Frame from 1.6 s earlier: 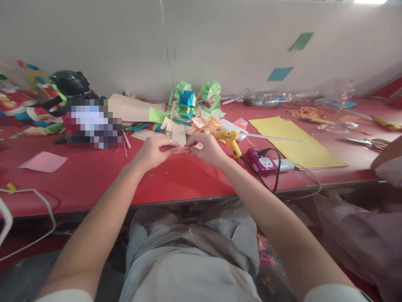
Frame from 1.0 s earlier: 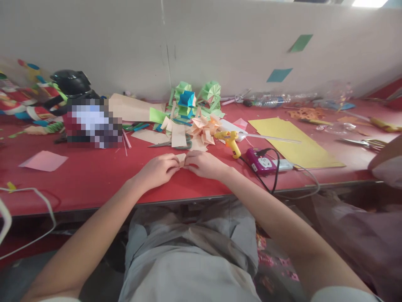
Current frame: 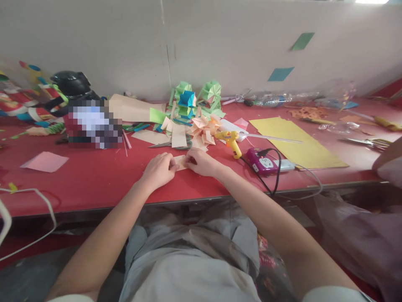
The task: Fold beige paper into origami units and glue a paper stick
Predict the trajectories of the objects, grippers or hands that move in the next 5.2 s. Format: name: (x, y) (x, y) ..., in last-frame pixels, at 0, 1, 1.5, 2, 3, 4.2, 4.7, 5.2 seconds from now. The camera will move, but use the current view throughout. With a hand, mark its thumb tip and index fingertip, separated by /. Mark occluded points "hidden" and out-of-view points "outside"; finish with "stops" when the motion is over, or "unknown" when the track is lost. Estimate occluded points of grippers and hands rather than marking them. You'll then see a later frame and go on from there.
folded beige origami unit: (180, 162) (180, 162) (182, 163) (185, 137) (186, 139) (184, 150) (184, 154) (187, 155)
left hand: (175, 165)/(173, 166) (176, 175)/(183, 170) (179, 165)/(180, 168) (183, 139)/(185, 133) (184, 141)/(187, 132) (186, 149)/(184, 150) (184, 150)/(180, 154) (185, 150)/(182, 154)
right hand: (187, 163)/(189, 163) (189, 175)/(181, 165) (191, 167)/(186, 166) (184, 135)/(193, 149) (188, 138)/(186, 139) (183, 145)/(184, 145) (183, 146)/(185, 147) (184, 145)/(186, 149)

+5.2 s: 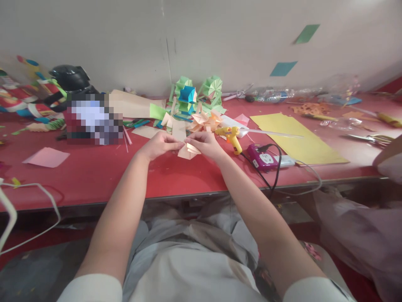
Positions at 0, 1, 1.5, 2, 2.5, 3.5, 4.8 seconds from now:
folded beige origami unit: (187, 150) (182, 143) (184, 142) (184, 141) (183, 140) (183, 140) (185, 143)
left hand: (186, 146)/(182, 150) (184, 138)/(179, 143) (182, 136)/(182, 136) (185, 134)/(183, 136) (185, 134)/(183, 135) (184, 133)/(180, 135) (183, 138)/(180, 138)

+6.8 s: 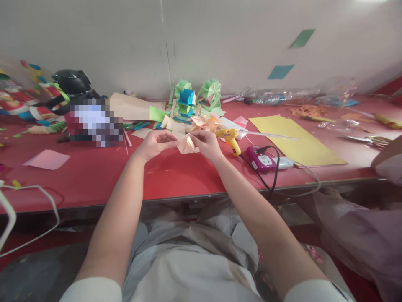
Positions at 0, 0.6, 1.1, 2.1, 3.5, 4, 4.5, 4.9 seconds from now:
folded beige origami unit: (185, 144) (182, 144) (182, 142) (184, 145) (181, 141) (181, 134) (183, 138) (182, 140)
left hand: (179, 144)/(177, 141) (177, 138)/(175, 139) (178, 137)/(175, 137) (183, 139)/(180, 140) (181, 136)/(179, 138) (181, 137)/(176, 128) (183, 138)/(182, 133) (182, 136)/(183, 133)

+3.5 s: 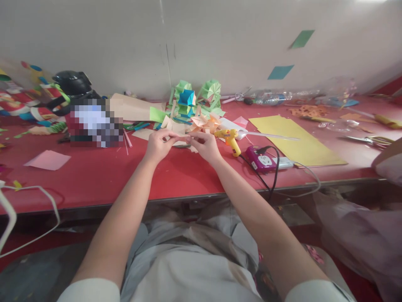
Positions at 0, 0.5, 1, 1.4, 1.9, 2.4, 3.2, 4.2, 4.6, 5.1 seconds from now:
folded beige origami unit: (181, 141) (181, 134) (182, 139) (182, 140) (183, 142) (182, 143) (183, 142) (183, 152) (183, 153) (187, 156)
left hand: (181, 136)/(179, 138) (181, 137)/(176, 128) (183, 138)/(181, 133) (182, 137)/(183, 134) (183, 137)/(185, 137) (185, 136)/(185, 139) (184, 137)/(180, 138) (181, 148)/(177, 144) (183, 150)/(176, 144) (181, 157)/(178, 151)
right hand: (186, 138)/(184, 136) (185, 138)/(189, 133) (183, 141)/(186, 142) (184, 140)/(184, 141) (185, 139)/(182, 139) (183, 139)/(186, 137) (185, 139)/(188, 139) (183, 144)/(183, 143) (182, 143)/(181, 145) (181, 147)/(183, 151)

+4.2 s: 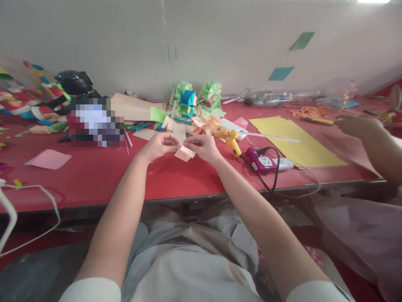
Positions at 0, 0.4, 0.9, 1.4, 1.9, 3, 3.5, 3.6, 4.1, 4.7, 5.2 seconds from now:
folded beige origami unit: (184, 153) (184, 153) (187, 156) (189, 149) (183, 140) (182, 141) (183, 144) (183, 145) (183, 148) stops
left hand: (182, 149)/(178, 144) (183, 150)/(177, 145) (182, 157)/(179, 151) (185, 148)/(184, 145) (182, 139)/(178, 137) (182, 139)/(174, 133) (184, 141)/(182, 137) (186, 140)/(182, 140) (188, 140)/(185, 139) (182, 138)/(179, 141) (182, 140)/(178, 144)
right hand: (184, 144)/(183, 144) (183, 144)/(182, 146) (181, 147)/(184, 151) (187, 136)/(188, 143) (189, 134)/(189, 136) (185, 140)/(188, 142) (185, 139)/(187, 138) (185, 139)/(186, 139) (182, 143)/(186, 146) (182, 143)/(185, 148) (180, 146)/(188, 154)

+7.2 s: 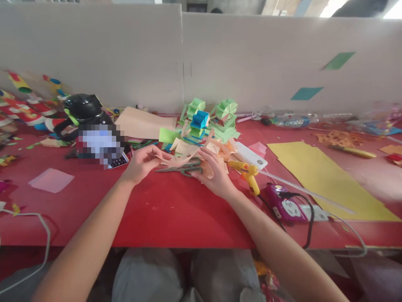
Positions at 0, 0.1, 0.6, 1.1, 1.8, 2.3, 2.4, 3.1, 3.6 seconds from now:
beige paper strip: (173, 161) (164, 163) (187, 188) (184, 191) (188, 191) (189, 197) stops
left hand: (166, 159)/(160, 160) (165, 161)/(158, 162) (173, 187)/(175, 190) (177, 194)/(177, 197) (180, 196)/(180, 198) (178, 197)/(177, 201) (180, 198)/(177, 201) (186, 197)/(184, 199) (179, 197)/(176, 198)
right hand: (194, 174)/(197, 150) (194, 175)/(196, 151) (196, 192)/(190, 187) (195, 199)/(194, 199) (200, 194)/(195, 198) (199, 197)/(201, 201) (199, 197)/(202, 200) (196, 197)/(199, 197) (200, 196)/(198, 197)

